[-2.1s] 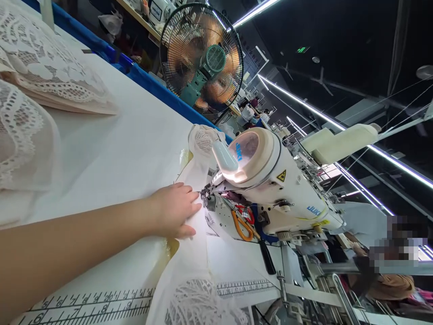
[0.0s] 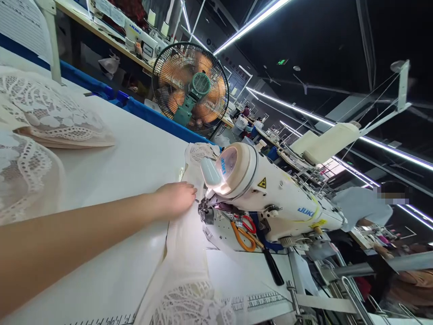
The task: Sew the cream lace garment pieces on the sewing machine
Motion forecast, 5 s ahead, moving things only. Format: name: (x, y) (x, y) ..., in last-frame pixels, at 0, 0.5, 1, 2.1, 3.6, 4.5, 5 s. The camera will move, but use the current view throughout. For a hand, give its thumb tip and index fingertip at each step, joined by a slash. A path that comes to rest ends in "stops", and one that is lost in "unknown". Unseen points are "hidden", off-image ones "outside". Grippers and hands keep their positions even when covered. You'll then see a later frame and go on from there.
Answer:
cream lace bra piece: hidden (185, 292) (188, 286) (201, 249) (154, 247) (163, 216) (169, 203)

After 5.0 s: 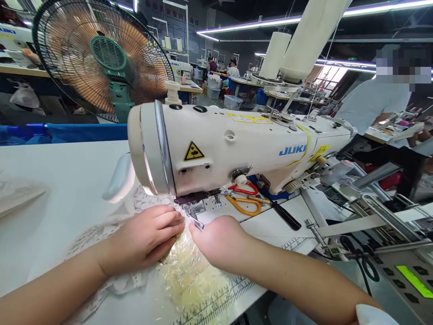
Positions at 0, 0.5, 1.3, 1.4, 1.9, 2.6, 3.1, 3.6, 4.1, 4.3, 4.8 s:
cream lace bra piece: (125, 230) (121, 226) (125, 274) (140, 274) (157, 256) (161, 255) (164, 255) (164, 251) (165, 245) (163, 237) (166, 231)
left hand: (173, 233)/(188, 231) (168, 218)/(182, 213) (127, 237)/(133, 252) (161, 230)/(144, 238) (156, 234)/(167, 226) (171, 230)/(183, 223) (175, 226)/(182, 221) (168, 222)/(179, 216) (160, 269)/(172, 226) (158, 252)/(164, 215) (155, 227)/(161, 199)
right hand: (214, 253)/(190, 226) (214, 257)/(190, 226) (173, 324)/(164, 278) outside/(150, 280) (192, 271)/(187, 264) (193, 256)/(188, 244) (194, 249)/(191, 244) (191, 245)/(188, 235) (209, 264)/(192, 247) (204, 255)/(187, 235) (183, 247)/(185, 217)

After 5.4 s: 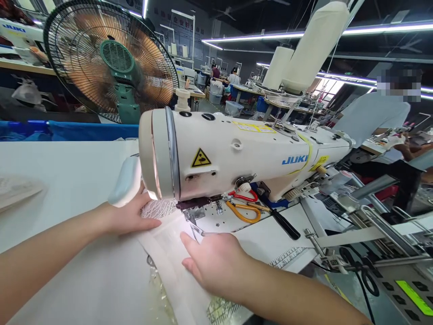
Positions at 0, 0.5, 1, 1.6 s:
cream lace bra piece: (162, 230) (165, 228) (161, 218) (158, 209)
left hand: (154, 213)/(156, 199) (155, 211)/(155, 206) (187, 317)/(196, 289) (163, 277)/(184, 275)
right hand: (184, 264)/(184, 234) (186, 266)/(186, 240) (225, 285)/(214, 283) (214, 267)/(202, 263)

